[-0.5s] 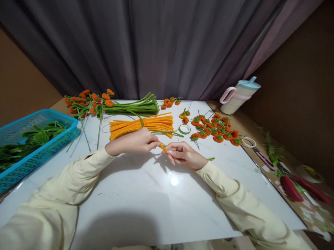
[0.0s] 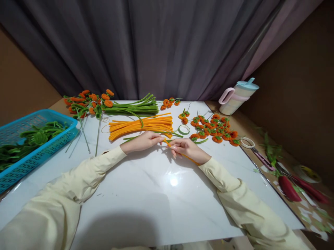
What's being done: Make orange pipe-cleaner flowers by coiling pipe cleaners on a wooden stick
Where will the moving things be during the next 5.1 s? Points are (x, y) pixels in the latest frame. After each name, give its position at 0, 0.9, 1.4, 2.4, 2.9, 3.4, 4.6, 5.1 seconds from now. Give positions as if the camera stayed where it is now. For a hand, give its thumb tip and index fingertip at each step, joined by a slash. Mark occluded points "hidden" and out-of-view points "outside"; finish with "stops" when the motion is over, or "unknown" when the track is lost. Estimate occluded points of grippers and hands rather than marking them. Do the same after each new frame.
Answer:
orange pipe cleaner: (169, 144) (168, 152) (167, 149) (154, 133) (26, 66) outside (27, 71) (59, 77)
wooden stick: (168, 141) (172, 160) (177, 156) (163, 96) outside hidden outside outside
green pipe cleaner: (196, 143) (180, 178) (180, 178) (180, 178) (155, 145) (140, 131) hidden hidden
green pipe cleaner: (155, 133) (155, 133) (155, 133) (155, 133) (155, 133) (138, 130) hidden hidden
left hand: (165, 139)/(161, 146) (165, 153)/(156, 159) (164, 149)/(155, 158) (140, 107)/(149, 117) outside outside outside outside
right hand: (170, 147)/(168, 149) (171, 148)/(169, 154) (172, 144)/(169, 147) (170, 143)/(170, 141) (177, 149)/(169, 144) (154, 129)/(152, 129) (129, 103)/(127, 96) (141, 123)/(131, 119)

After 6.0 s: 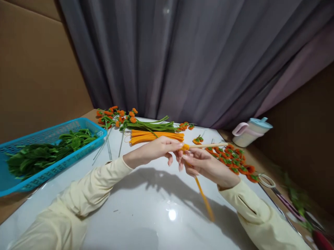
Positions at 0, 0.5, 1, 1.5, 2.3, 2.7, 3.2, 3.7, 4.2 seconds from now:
orange pipe cleaner: (192, 170) (197, 167) (199, 178) (196, 192) (185, 186) stops
wooden stick: (202, 146) (215, 168) (217, 180) (216, 180) (193, 165) (192, 164) (193, 168) (191, 165) (190, 164)
left hand: (188, 145)/(183, 158) (199, 168)/(190, 179) (191, 177)/(186, 181) (190, 175)/(201, 174) (185, 166)/(178, 173) (183, 164)/(184, 167) (184, 168)/(181, 174) (183, 166)/(177, 173) (181, 167)/(180, 163)
right hand: (184, 157)/(180, 157) (200, 167)/(197, 171) (191, 183)/(187, 191) (191, 183)/(186, 193) (181, 177)/(178, 184) (182, 175)/(182, 183) (183, 179)/(183, 188) stops

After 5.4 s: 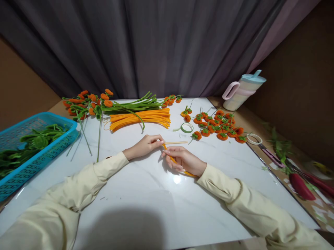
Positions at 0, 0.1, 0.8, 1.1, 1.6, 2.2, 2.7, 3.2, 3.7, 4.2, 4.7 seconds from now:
wooden stick: (173, 143) (172, 145) hidden hidden hidden (175, 163) (174, 151) (173, 144) (168, 149) hidden hidden
left hand: (164, 141)/(163, 146) (164, 143)/(162, 148) (163, 147)/(156, 150) (159, 149)/(151, 152) (159, 153)/(149, 157) (165, 158)/(158, 159) (165, 147)/(158, 153) (164, 142)/(166, 144) (162, 145)/(161, 150) (159, 159)/(156, 166) (158, 156)/(157, 165)
right hand: (165, 151)/(163, 156) (166, 151)/(163, 156) (167, 152)/(163, 156) (167, 155)/(164, 159) (168, 158)/(170, 164) (168, 156)/(173, 163) (167, 153)/(167, 161) (166, 150)/(161, 158) (164, 157)/(157, 162) (169, 162)/(169, 171) (169, 158)/(164, 165)

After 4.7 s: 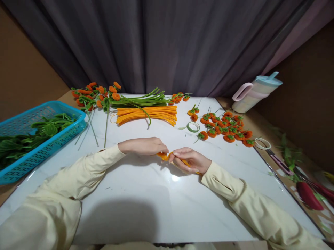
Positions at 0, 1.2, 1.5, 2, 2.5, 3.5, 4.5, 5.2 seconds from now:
orange pipe cleaner: (176, 158) (180, 159) (179, 157) (178, 158) (178, 158) (174, 158) (175, 157) (179, 152)
wooden stick: hidden (186, 149) (181, 144) (181, 146) (177, 144) (179, 168) (187, 166) (190, 153)
left hand: (165, 153)/(162, 161) (175, 148)/(175, 148) (173, 142)/(171, 143) (171, 141)/(171, 144) (171, 140)/(170, 143) (170, 158)/(164, 162) (175, 165)/(169, 162) (179, 155)/(179, 148)
right hand: (175, 155)/(170, 162) (174, 151)/(172, 161) (171, 149)/(169, 159) (171, 149)/(168, 159) (171, 150)/(170, 161) (175, 157)/(181, 165) (176, 155)/(178, 161) (179, 151)/(176, 155)

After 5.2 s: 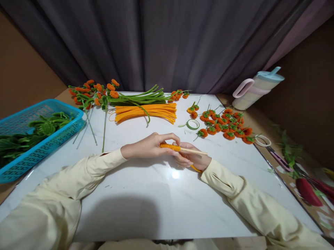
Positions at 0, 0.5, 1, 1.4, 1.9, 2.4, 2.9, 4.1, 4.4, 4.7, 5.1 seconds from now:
wooden stick: (189, 151) (189, 147) (175, 134) (172, 142) hidden hidden hidden (184, 155) (184, 148) (182, 143) (176, 139)
left hand: (178, 153)/(178, 146) (177, 150)/(178, 144) (169, 133)/(167, 133) (167, 138)/(164, 137) (164, 146)/(161, 146) (164, 145)/(160, 144) (166, 153)/(156, 151) (173, 154)/(162, 155) (173, 148)/(164, 151) (172, 144)/(164, 148) (170, 141)/(160, 147)
right hand: (178, 148)/(175, 153) (177, 147)/(178, 155) (170, 144)/(166, 151) (171, 145)/(168, 152) (173, 145)/(170, 150) (175, 143)/(166, 146) (176, 142)/(168, 146) (176, 153)/(179, 159) (174, 151)/(175, 159) (173, 146)/(172, 155) (172, 145)/(172, 154)

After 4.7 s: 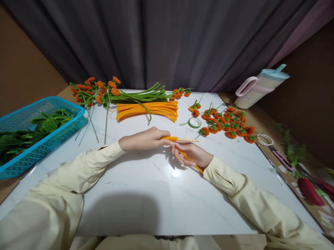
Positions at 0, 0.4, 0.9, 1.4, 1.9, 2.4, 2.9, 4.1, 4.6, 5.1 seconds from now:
orange pipe cleaner: (180, 151) (179, 150) (181, 152) (172, 157) (178, 149) (180, 145) (180, 145) (174, 154) (175, 151) (178, 142)
wooden stick: (183, 141) (177, 137) (170, 145) (174, 167) (186, 150) (183, 135) (182, 135) (173, 162) (184, 157) (184, 137)
left hand: (173, 142)/(165, 145) (171, 139)/(161, 145) (164, 144)/(154, 148) (162, 161)/(155, 165) (173, 148)/(163, 154) (172, 138)/(173, 135) (171, 137)/(176, 134) (163, 156)/(166, 156) (170, 151)/(172, 150) (175, 136)/(179, 134)
right hand: (174, 144)/(173, 153) (173, 143)/(173, 152) (173, 147)/(173, 154) (174, 155)/(180, 164) (176, 148)/(180, 156) (175, 139)/(177, 149) (175, 138)/(177, 148) (174, 154)/(178, 163) (176, 150)/(180, 159) (176, 140)/(177, 148)

